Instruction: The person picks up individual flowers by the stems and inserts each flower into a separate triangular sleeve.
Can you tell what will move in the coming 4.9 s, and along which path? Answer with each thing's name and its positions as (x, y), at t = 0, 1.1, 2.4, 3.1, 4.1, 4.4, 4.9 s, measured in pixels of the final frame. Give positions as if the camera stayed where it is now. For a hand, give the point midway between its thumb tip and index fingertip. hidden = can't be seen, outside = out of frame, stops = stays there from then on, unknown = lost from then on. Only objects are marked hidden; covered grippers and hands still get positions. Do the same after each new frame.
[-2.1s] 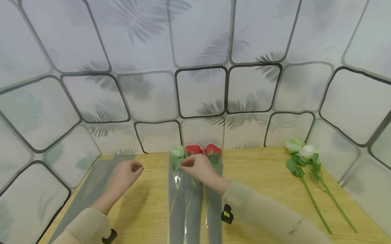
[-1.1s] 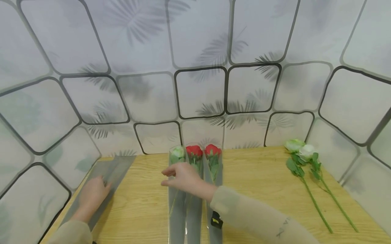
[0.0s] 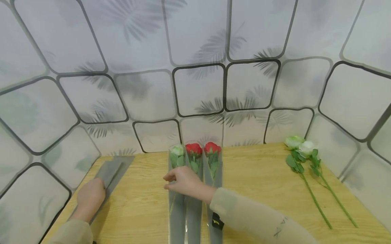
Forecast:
gray triangular plastic sleeve: (97, 184) (109, 193) (147, 189) (165, 174) (164, 183) stops
left hand: (101, 191) (125, 179) (160, 178) (165, 183) (206, 168) stops
right hand: (164, 184) (168, 179) (194, 157) (201, 161) (208, 173) stops

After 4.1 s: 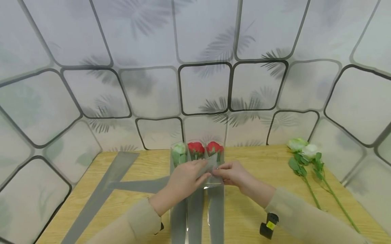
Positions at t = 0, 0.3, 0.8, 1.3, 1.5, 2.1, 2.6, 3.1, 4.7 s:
gray triangular plastic sleeve: (168, 182) (167, 183) (168, 184) (168, 184) (168, 188) (167, 197) (166, 194) (167, 193) (163, 199)
left hand: (209, 168) (211, 169) (211, 167) (211, 167) (211, 166) (213, 172) (209, 169) (207, 167) (204, 175)
right hand: (211, 173) (211, 172) (210, 172) (213, 174) (213, 171) (214, 172) (218, 172) (222, 179) unknown

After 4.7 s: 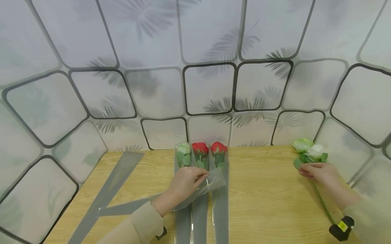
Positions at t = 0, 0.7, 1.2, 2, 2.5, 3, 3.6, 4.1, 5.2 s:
pale green rose with stem: (311, 178) (311, 178) (311, 178) (305, 177) hidden hidden (273, 157) (264, 146) (254, 141)

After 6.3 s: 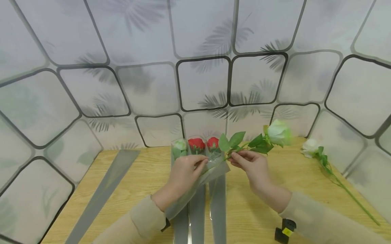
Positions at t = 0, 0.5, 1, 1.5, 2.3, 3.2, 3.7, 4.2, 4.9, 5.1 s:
gray triangular plastic sleeve: (174, 202) (173, 196) (175, 174) (172, 185) (170, 186) (171, 186) (171, 185) (171, 185) (172, 180) (171, 179)
pale green rose with stem: (228, 158) (223, 160) (213, 167) (209, 167) (208, 168) (191, 177) (187, 177) (187, 177) (182, 177) (181, 175)
right hand: (232, 154) (228, 159) (217, 166) (227, 163) (264, 161) (237, 160) (231, 161) (230, 161) (220, 168) (223, 168)

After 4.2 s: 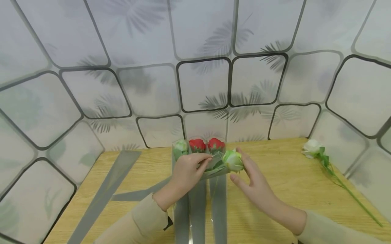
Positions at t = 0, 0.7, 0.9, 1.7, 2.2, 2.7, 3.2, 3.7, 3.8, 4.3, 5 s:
gray triangular plastic sleeve: (172, 186) (173, 181) (172, 180) (174, 178) (175, 178) (177, 178) (183, 178) (183, 180) (184, 180) (191, 184) (202, 192)
pale green rose with stem: (188, 178) (182, 177) (181, 176) (181, 176) (181, 176) (183, 176) (189, 176) (190, 179) (191, 179) (199, 181) (208, 184)
left hand: (213, 159) (214, 160) (212, 158) (216, 160) (215, 160) (218, 160) (226, 163) (216, 162) (212, 162) (194, 178) (200, 190)
right hand: (231, 162) (221, 169) (223, 169) (221, 176) (229, 166) (230, 168) (225, 176) (226, 176) (227, 176) (237, 174) (233, 174)

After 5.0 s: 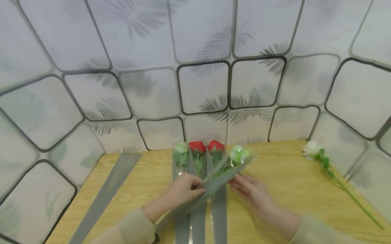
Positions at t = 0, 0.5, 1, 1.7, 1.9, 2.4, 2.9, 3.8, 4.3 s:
gray triangular plastic sleeve: (202, 194) (213, 201) (228, 199) (237, 198) (237, 197) (235, 198) (235, 198) (235, 203) (235, 203)
pale green rose with stem: (208, 186) (219, 187) (231, 186) (236, 187) stops
left hand: (200, 191) (218, 191) (224, 187) (229, 190) (229, 190) (229, 194) (228, 194) (195, 179) (168, 171)
right hand: (233, 175) (233, 180) (242, 173) (241, 171) (241, 169) (240, 167) (237, 160) (217, 180) (202, 175)

